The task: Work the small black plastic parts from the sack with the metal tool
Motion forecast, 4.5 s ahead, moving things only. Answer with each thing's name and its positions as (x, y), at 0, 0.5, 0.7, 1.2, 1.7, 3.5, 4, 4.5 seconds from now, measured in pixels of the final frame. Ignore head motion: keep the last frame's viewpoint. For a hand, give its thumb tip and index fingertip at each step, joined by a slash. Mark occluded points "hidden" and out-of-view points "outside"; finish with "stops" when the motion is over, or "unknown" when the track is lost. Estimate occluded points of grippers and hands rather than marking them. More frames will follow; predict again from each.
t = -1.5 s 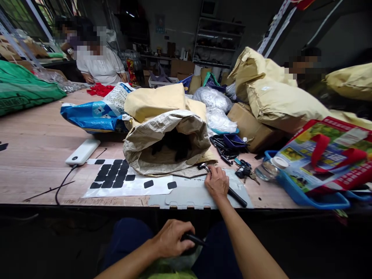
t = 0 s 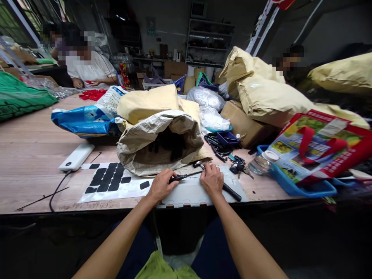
small metal hammer with black handle: (218, 181) (218, 181) (218, 182) (211, 185) (198, 194) (219, 175) stops
left hand: (176, 180)/(176, 177) (177, 181)/(176, 178) (177, 181)/(176, 178) (177, 181)/(176, 177) (177, 181)/(176, 178) (182, 225)/(178, 232) (192, 204)/(192, 205) (171, 160)/(167, 161)
right hand: (205, 170)/(204, 166) (205, 170)/(204, 165) (205, 170)/(204, 165) (203, 174)/(200, 164) (189, 184)/(184, 174) (203, 167)/(203, 163) stops

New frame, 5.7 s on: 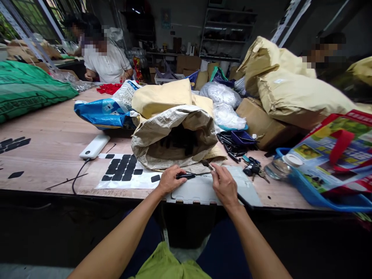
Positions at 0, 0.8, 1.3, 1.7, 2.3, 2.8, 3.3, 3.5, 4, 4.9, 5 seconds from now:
small metal hammer with black handle: (226, 184) (209, 193) (229, 179) (228, 178) (228, 178) (228, 178) (228, 178) (228, 178) (228, 178) (220, 186) (213, 190)
left hand: (185, 179)/(186, 175) (184, 179)/(186, 174) (184, 179)/(184, 174) (186, 177)/(186, 175) (185, 227)/(185, 219) (215, 195)/(216, 176) (197, 156)/(198, 148) (177, 148)/(178, 144) unknown
right hand: (213, 171)/(210, 164) (201, 178)/(196, 171) (214, 168)/(211, 164) (214, 167)/(211, 164) (213, 167)/(212, 165) (213, 167)/(212, 164) (214, 167)/(212, 165) (214, 167)/(212, 165) (214, 167)/(212, 165) (209, 170)/(206, 166) (202, 172)/(199, 167)

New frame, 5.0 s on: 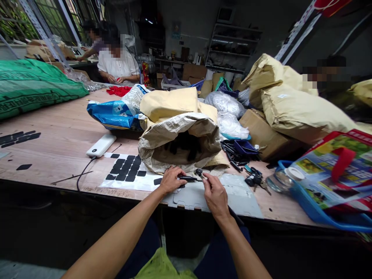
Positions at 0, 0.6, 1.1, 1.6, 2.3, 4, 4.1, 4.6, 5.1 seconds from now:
small metal hammer with black handle: (216, 197) (212, 197) (231, 189) (231, 187) stops
small black plastic part: (187, 178) (187, 179) (187, 179) (187, 179) (198, 241) hidden hidden hidden hidden
small black plastic part: hidden hidden hidden hidden hidden hidden (178, 158) (188, 179) (187, 179)
left hand: (185, 181)/(185, 176) (186, 181)/(186, 177) (185, 182)/(185, 177) (186, 181)/(185, 178) (195, 245)/(196, 236) (177, 157)/(174, 155) (179, 161)/(177, 158) (186, 181)/(186, 178) (187, 182)/(187, 178)
right hand: (206, 179)/(203, 173) (199, 182)/(196, 175) (214, 175)/(211, 172) (216, 174)/(215, 172) stops

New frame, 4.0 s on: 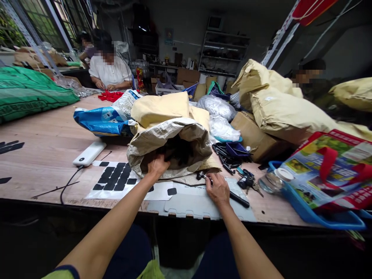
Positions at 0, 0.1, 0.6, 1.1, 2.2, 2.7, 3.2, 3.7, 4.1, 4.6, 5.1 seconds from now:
small metal hammer with black handle: (224, 190) (224, 190) (224, 190) (223, 190) (211, 200) (222, 194) stops
small black plastic part: hidden (169, 163) (179, 185) stops
left hand: (168, 163)/(166, 160) (170, 167)/(168, 164) (177, 187)/(177, 184) stops
right hand: (208, 178)/(207, 177) (208, 178)/(207, 177) (208, 177)/(208, 177) (208, 178)/(207, 177) (197, 182)/(194, 178) (217, 165)/(223, 157) (292, 128)/(274, 119) (241, 160)/(228, 159) (229, 161)/(228, 159) (302, 145)/(281, 135) (321, 147)/(280, 133)

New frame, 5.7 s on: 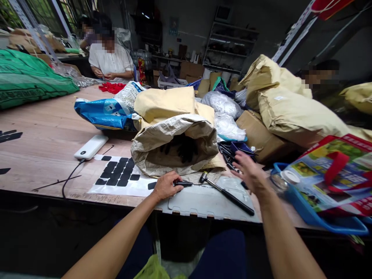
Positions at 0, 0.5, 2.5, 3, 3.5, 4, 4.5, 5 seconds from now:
small metal hammer with black handle: (227, 195) (227, 195) (227, 195) (227, 195) (220, 199) (212, 200) (228, 196) (225, 196)
right hand: (245, 159)/(239, 153) (221, 181)/(222, 175) (224, 182)/(224, 181) (219, 184)/(220, 177) (212, 191)/(208, 183) (203, 192)/(196, 180) (219, 188)/(211, 179) (278, 127)/(342, 107)

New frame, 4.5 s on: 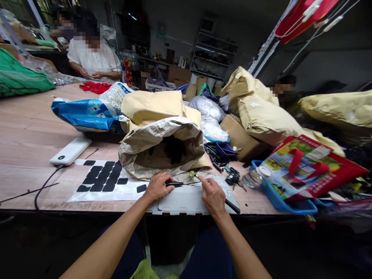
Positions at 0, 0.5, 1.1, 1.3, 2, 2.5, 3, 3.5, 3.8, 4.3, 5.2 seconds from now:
small metal hammer with black handle: (214, 193) (211, 193) (211, 193) (211, 193) (211, 193) (211, 193) (211, 193) (200, 197) (196, 199) (209, 195) (211, 189)
small black plastic part: (174, 184) (174, 184) (175, 181) (186, 220) hidden hidden hidden hidden hidden hidden hidden
left hand: (172, 186)/(173, 183) (172, 186)/(173, 183) (176, 185)/(174, 183) (182, 219)/(182, 214) (174, 170)/(172, 169) (161, 162)/(160, 157) (174, 187)/(175, 181) stops
right hand: (205, 186)/(198, 177) (250, 129)/(292, 114) (197, 182)/(202, 183) (198, 181)/(202, 183) (199, 181)/(203, 183) (199, 181)/(203, 182) (199, 181)/(202, 183) (191, 189)/(186, 179) (190, 191)/(182, 181) (199, 186)/(194, 177) (201, 183)/(199, 177)

